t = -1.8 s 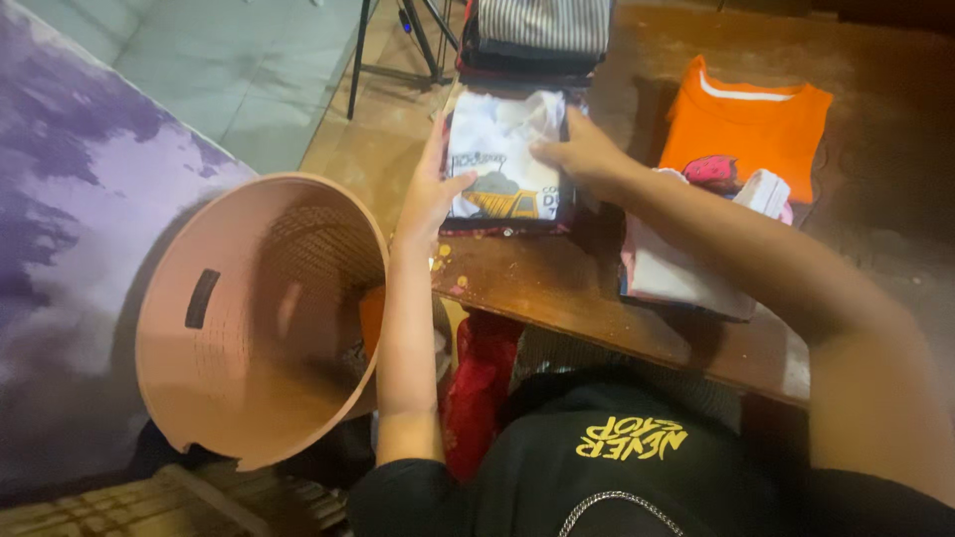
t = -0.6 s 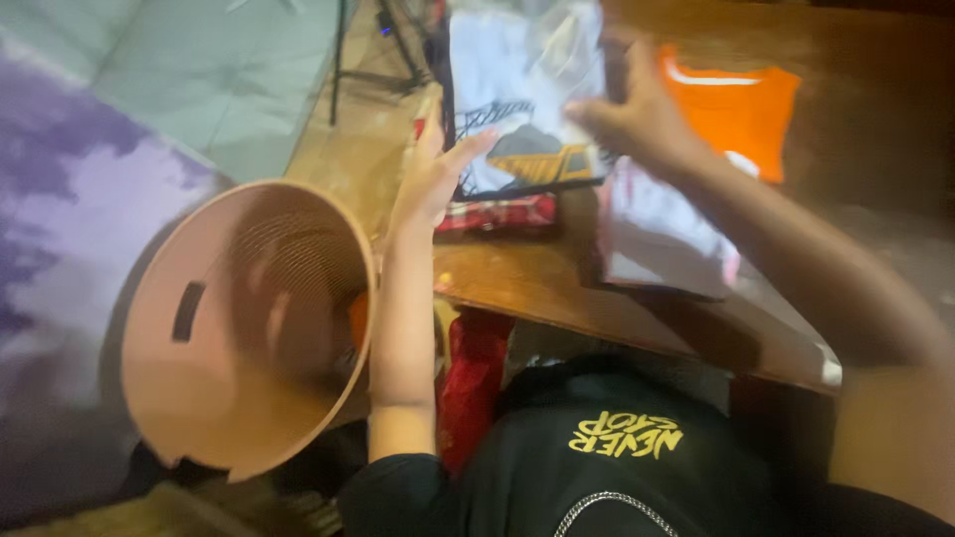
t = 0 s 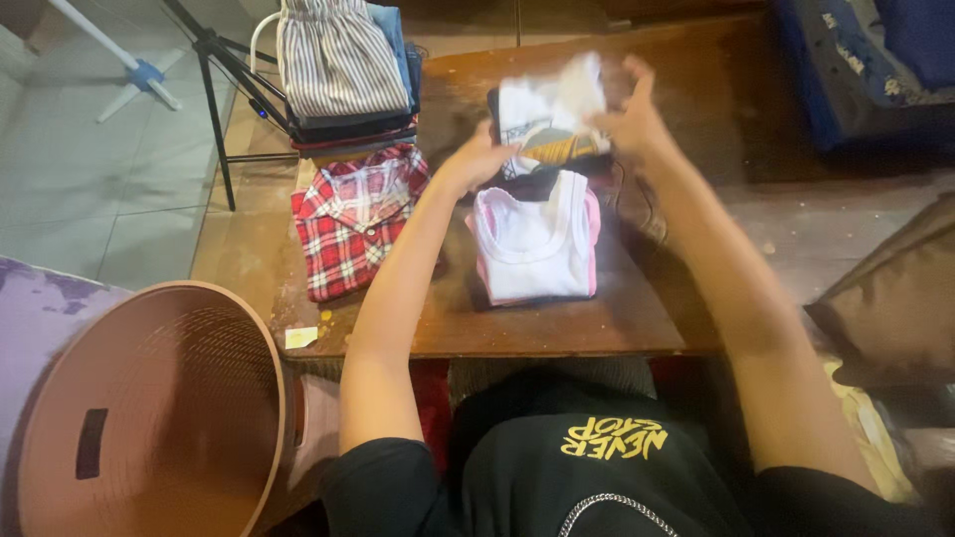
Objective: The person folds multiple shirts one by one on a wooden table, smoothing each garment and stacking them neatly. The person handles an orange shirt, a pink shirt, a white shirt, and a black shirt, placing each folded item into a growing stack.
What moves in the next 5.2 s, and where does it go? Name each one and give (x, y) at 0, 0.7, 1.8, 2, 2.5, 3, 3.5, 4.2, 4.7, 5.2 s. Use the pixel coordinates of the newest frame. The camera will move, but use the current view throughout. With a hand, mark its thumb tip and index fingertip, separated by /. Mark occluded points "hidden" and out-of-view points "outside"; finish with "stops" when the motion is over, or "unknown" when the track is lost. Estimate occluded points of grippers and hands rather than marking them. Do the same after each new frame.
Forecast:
folded shirt bundle with white truck-print top: (551, 122) (550, 128) (543, 126) (540, 136) (515, 98) (347, 202) (359, 200) (361, 211) stops
folded orange T-shirt: (591, 137) (591, 137) (591, 137) (591, 137) (451, 88) (410, 153) (392, 251) stops
left hand: (524, 137)/(493, 113) (509, 152)/(485, 128) (511, 118)/(462, 117) (508, 131)/(483, 151) (477, 110)/(458, 83) (316, 212)/(273, 189) (313, 214)/(305, 196) (346, 307)/(272, 285) (322, 310)/(268, 284) (486, 279)/(450, 250)
right hand: (588, 123)/(630, 62) (578, 138)/(616, 87) (538, 126)/(545, 98) (591, 125)/(627, 135) (548, 109)/(555, 97) (373, 200)/(396, 122) (380, 202)/(393, 135) (329, 267)/(315, 242) (346, 265)/(332, 211) (625, 261)/(645, 204)

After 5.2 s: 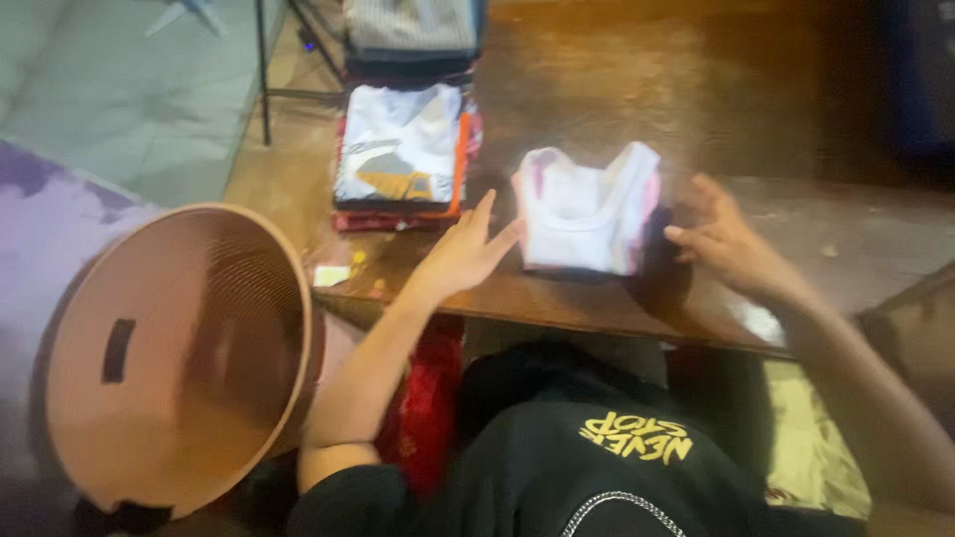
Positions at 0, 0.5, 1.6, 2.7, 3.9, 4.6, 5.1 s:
folded white and pink tank top stack: (585, 213) (592, 209) (430, 115) (448, 154) stops
crumpled orange garment: (194, 343) (194, 343) (194, 343) (194, 343) (271, 343) (299, 332) (299, 332)
left hand: (521, 224)/(486, 190) (564, 224)/(553, 178) (398, 115)/(349, 79) (210, 250)/(222, 249) (267, 333)/(277, 334) (353, 360)/(353, 367) (359, 372)/(354, 379)
right hand: (671, 227)/(703, 171) (640, 218)/(661, 177) (457, 120)/(489, 56) (355, 173)/(327, 123) (354, 381)/(339, 377) (360, 387)/(347, 382) (363, 385)/(354, 378)

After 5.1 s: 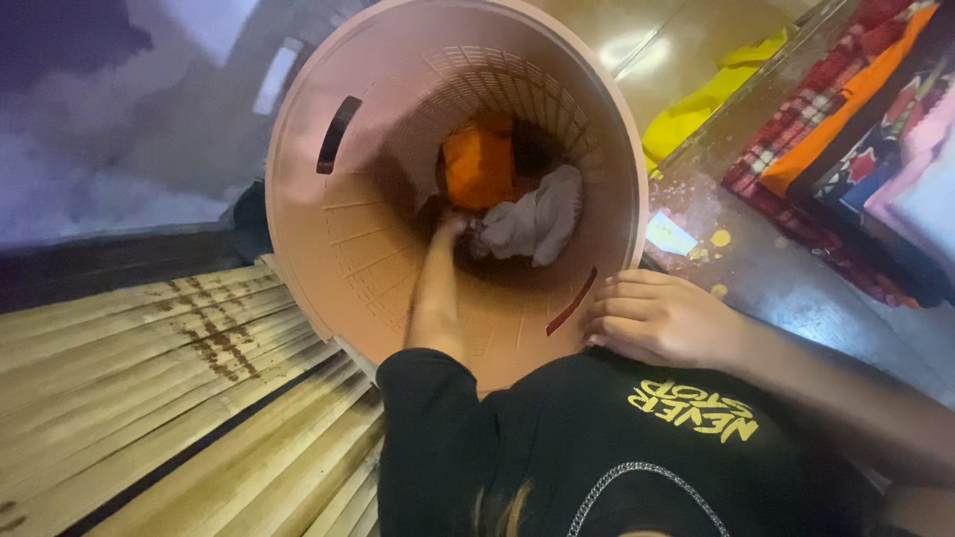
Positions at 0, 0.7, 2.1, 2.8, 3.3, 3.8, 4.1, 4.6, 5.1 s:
white T-shirt with checkered print: (466, 231) (539, 208) outside outside outside outside outside outside outside
left hand: (484, 226)/(473, 226) (465, 244)/(466, 213) outside (951, 426)/outside outside unknown
right hand: (598, 344)/(594, 330) (615, 354)/(613, 292) outside outside outside unknown

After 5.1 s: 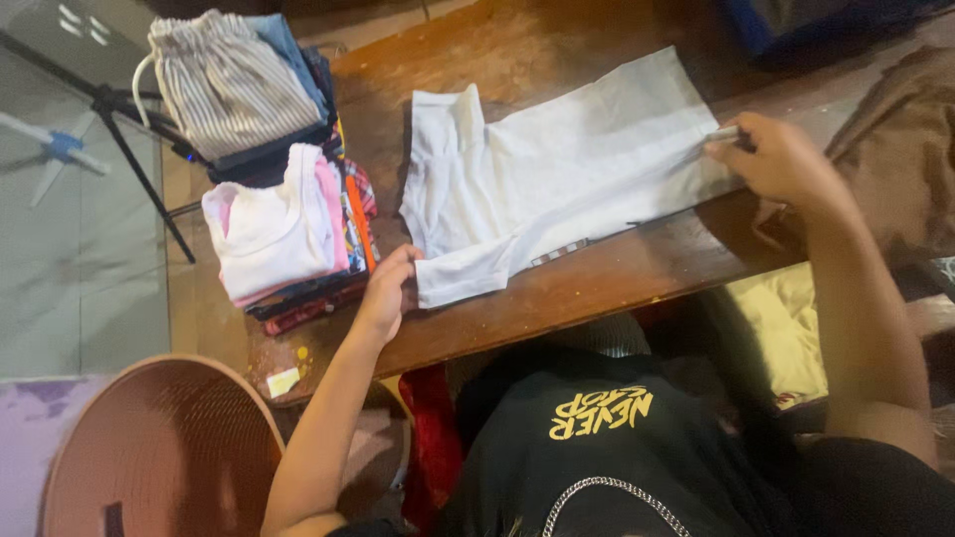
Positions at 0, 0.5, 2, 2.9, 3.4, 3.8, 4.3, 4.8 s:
white T-shirt with checkered print: (564, 182) (555, 186) (553, 173) (564, 183) (538, 157) (548, 160) (553, 164) (545, 164)
left hand: (413, 266)/(421, 263) (431, 290)/(433, 250) (438, 274)/(445, 264) (447, 291)/(432, 250) (438, 289)/(441, 279) (440, 295)/(442, 286) (445, 295)/(444, 293) (443, 298)/(436, 291)
right hand: (707, 147)/(732, 145) (627, 204)/(638, 150) (462, 315)/(422, 269) (464, 222)/(453, 219) (519, 238)/(517, 240) (495, 210)/(490, 196) (490, 213)/(496, 202) (493, 283)/(454, 208)

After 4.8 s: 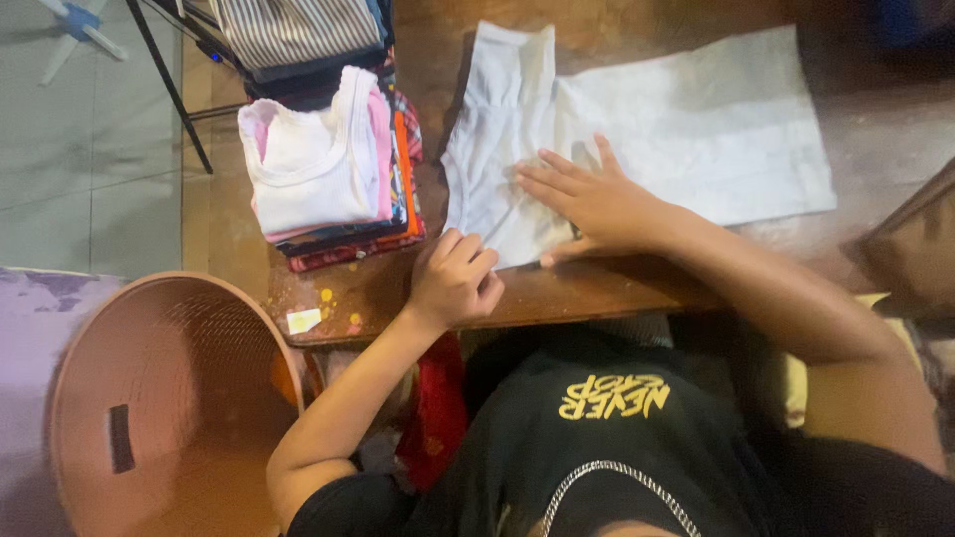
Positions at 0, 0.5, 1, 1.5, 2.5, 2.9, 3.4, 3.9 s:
white T-shirt with checkered print: (634, 142) (608, 149) (631, 168) (634, 173) (616, 188) (646, 181) (643, 189) (658, 185)
left hand: (496, 269)/(490, 262) (485, 82)/(451, 37) (477, 171)/(480, 145) (469, 208)/(485, 200) (526, 278)/(502, 201) (515, 277)/(518, 247) (515, 268)/(510, 257) (511, 215)/(505, 181)
right hand: (549, 261)/(521, 176) (686, 72)/(680, 30) (734, 114)/(732, 96) (781, 138)/(770, 132) (701, 154)/(707, 109) (564, 255)/(552, 239) (579, 246)/(559, 225) (569, 214)/(573, 201)

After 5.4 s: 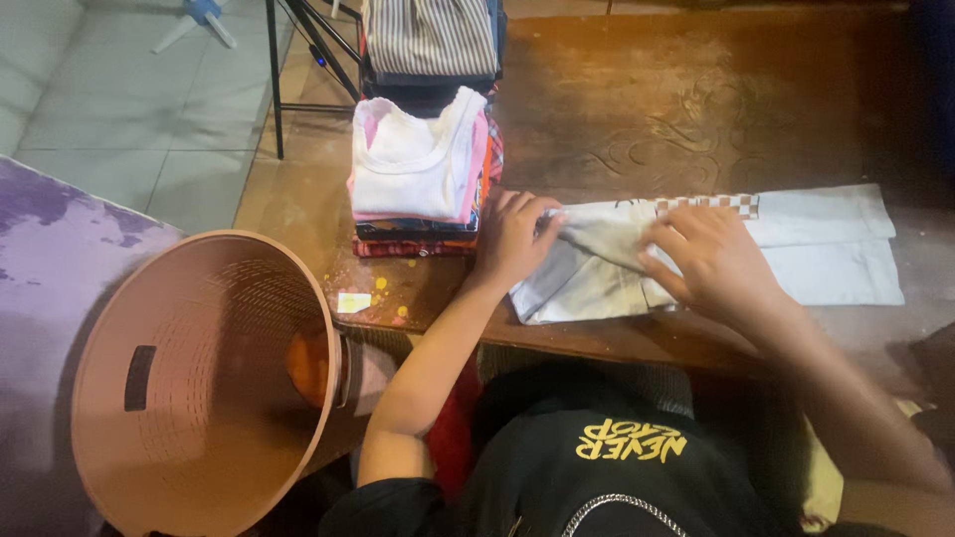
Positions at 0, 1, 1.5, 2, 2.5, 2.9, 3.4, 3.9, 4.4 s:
white T-shirt with checkered print: (701, 254) (707, 257) (710, 256) (695, 252) (702, 242) (686, 257) (663, 256) (654, 245) (606, 253)
left hand: (561, 217)/(556, 209) (550, 222)/(550, 212) (550, 225)/(550, 215) (641, 263)/(635, 208) (701, 283)/(702, 232) (739, 210)/(718, 189) (729, 245)/(694, 187) (727, 246)/(702, 205) (563, 268)/(549, 202)
right hand: (644, 262)/(649, 247) (646, 225)/(654, 210) (647, 215)/(649, 207) (818, 214)/(892, 208) (833, 224)/(883, 213) (787, 248)/(808, 224) (745, 273)/(780, 224) (750, 249)/(777, 235) (622, 274)/(634, 224)

